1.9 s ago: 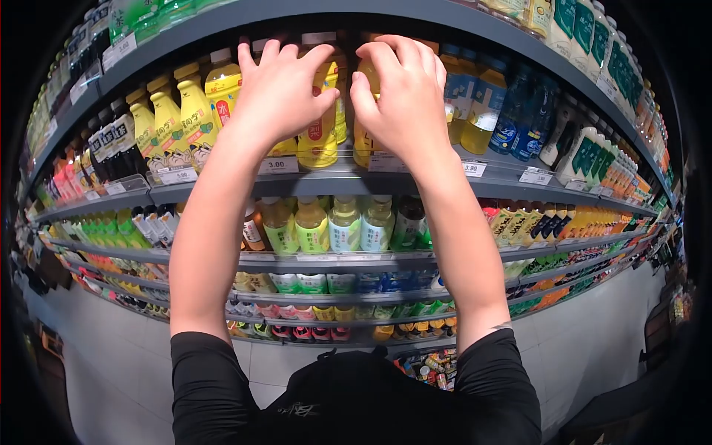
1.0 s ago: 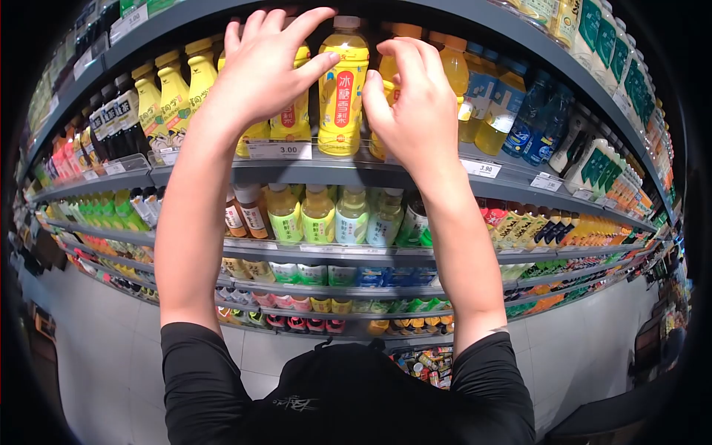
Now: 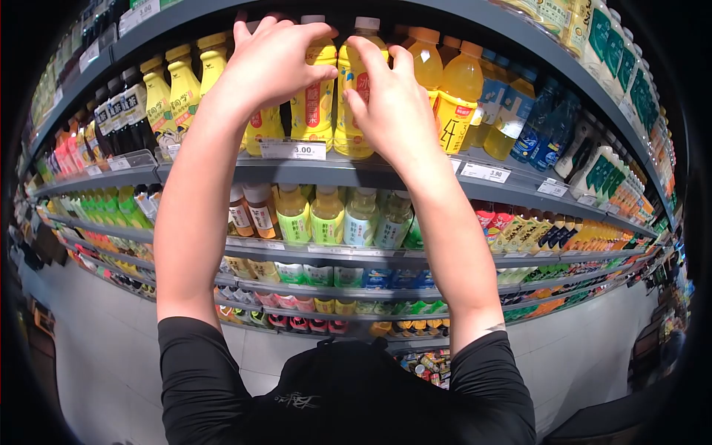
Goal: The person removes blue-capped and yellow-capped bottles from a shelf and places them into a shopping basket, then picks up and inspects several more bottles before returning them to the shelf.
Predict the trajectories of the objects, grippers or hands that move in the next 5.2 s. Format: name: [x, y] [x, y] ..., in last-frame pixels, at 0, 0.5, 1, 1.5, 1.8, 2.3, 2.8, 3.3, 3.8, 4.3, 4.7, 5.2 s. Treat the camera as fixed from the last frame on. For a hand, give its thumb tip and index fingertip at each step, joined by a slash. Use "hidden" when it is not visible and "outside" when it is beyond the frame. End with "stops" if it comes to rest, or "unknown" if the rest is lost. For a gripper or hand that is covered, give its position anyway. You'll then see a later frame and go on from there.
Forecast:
gray shopping basket with orange handle: [424, 368] [424, 368] [424, 368] [424, 368] [424, 368] [424, 368] [445, 383] [454, 387] [477, 381] [488, 370] [477, 371] [477, 371]
left hand: [326, 71]/[324, 30] [266, 65]/[252, 24] [272, 68]/[263, 38] [274, 63]/[263, 39] [263, 75]/[258, 37] [383, 332]/[389, 328] [411, 379]/[408, 378] [423, 382]/[417, 379] [457, 377]/[450, 375] [474, 372]/[466, 371] [471, 370]/[466, 371] [459, 359]/[461, 353]
right hand: [356, 90]/[360, 42] [358, 90]/[374, 46] [360, 106]/[371, 89] [361, 115]/[369, 106] [372, 148]/[380, 142] [423, 363]/[424, 367] [408, 400]/[398, 406] [422, 397]/[412, 406] [460, 391]/[451, 398] [471, 388]/[462, 393] [465, 388]/[462, 392] [473, 386]/[474, 383]

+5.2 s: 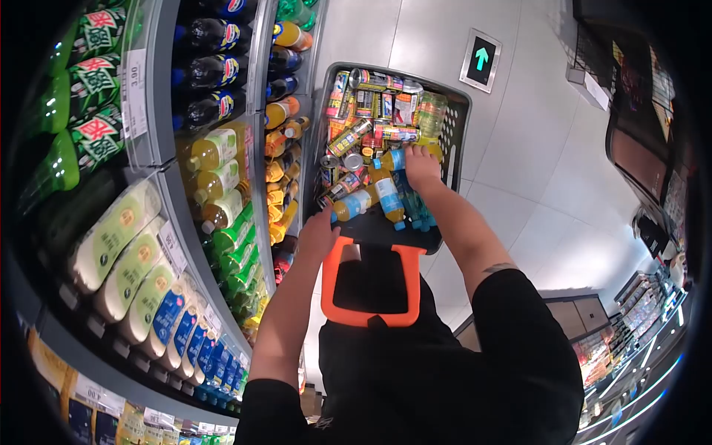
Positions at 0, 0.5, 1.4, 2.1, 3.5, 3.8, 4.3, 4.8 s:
orange juice bottle with blue cap and label: [403, 158] [399, 171] [300, 420] hidden outside stops
orange juice bottle with blue cap and label: [353, 205] [358, 209] [260, 432] outside outside outside outside hidden
left hand: [339, 230]/[330, 208] [356, 229]/[343, 223] outside outside outside outside outside outside
right hand: [412, 161]/[410, 148] [418, 172]/[409, 159] outside/[287, 436] unknown

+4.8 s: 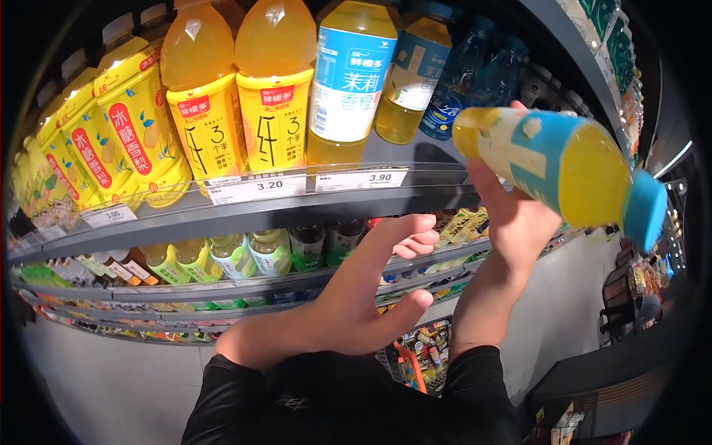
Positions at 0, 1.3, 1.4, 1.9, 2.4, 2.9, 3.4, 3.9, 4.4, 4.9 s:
orange juice bottle with blue cap and label: [551, 165] [418, 86] [418, 88] [412, 88] [531, 131] [382, 309] [345, 316] [351, 303] [354, 295] [347, 291]
left hand: [421, 299]/[423, 210] [398, 236]/[375, 151] [401, 235]/[375, 153] [412, 235]/[376, 156] [411, 243]/[408, 172] [299, 328]/[440, 249] [282, 308]/[408, 264] [309, 283]/[415, 263] [319, 258]/[409, 250] [309, 274]/[397, 229]
right hand: [467, 165]/[524, 117] [382, 145]/[408, 91] [383, 145]/[409, 91] [394, 142]/[417, 96] [461, 183]/[513, 117] [339, 395]/[392, 275] [307, 387]/[372, 283] [312, 372]/[378, 272] [318, 355]/[374, 269] [319, 348]/[367, 265]

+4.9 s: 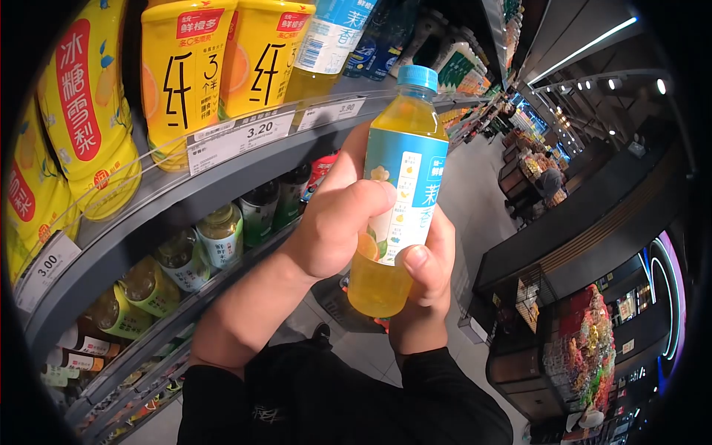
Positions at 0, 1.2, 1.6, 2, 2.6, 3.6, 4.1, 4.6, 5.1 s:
orange juice bottle with blue cap and label: [332, 36] [332, 36] [332, 36] [332, 36] [332, 36] [332, 36] [332, 36] [346, 21] [329, 23]
orange juice bottle with blue cap and label: [398, 195] [400, 195] [400, 197] [407, 190] [437, 141] [447, 93] [482, 56] [374, 29] [366, 30]
left hand: [380, 182]/[410, 134] [378, 200]/[410, 128] [386, 214]/[409, 123] [395, 205]/[413, 118] [428, 155]/[436, 86] [458, 106]/[432, 41] [393, 29]/[425, 14] [397, 16]/outside [367, 2]/outside

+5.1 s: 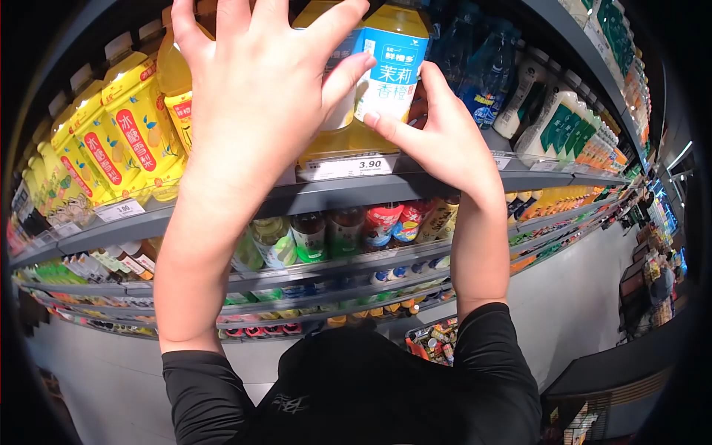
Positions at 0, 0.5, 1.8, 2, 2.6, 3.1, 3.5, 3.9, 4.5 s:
orange juice bottle with blue cap and label: hidden hidden hidden hidden [429, 364] [459, 355] [488, 321] [514, 277] [554, 231]
left hand: [337, 50]/outside [343, 64]/[369, 5] [436, 306]/[446, 287] [436, 334]/[440, 328] [431, 360]/[428, 358] [452, 347]/[464, 337] [478, 328]/[478, 311] [495, 300]/[497, 269] [522, 271]/[515, 212]
right hand: [368, 119]/[397, 80] [369, 120]/[403, 77] [462, 278]/[464, 274] [449, 340]/[449, 342] [421, 369]/[430, 373] [465, 359]/[457, 367] [505, 323]/[495, 319] [513, 283]/[518, 266] [534, 257]/[550, 211]

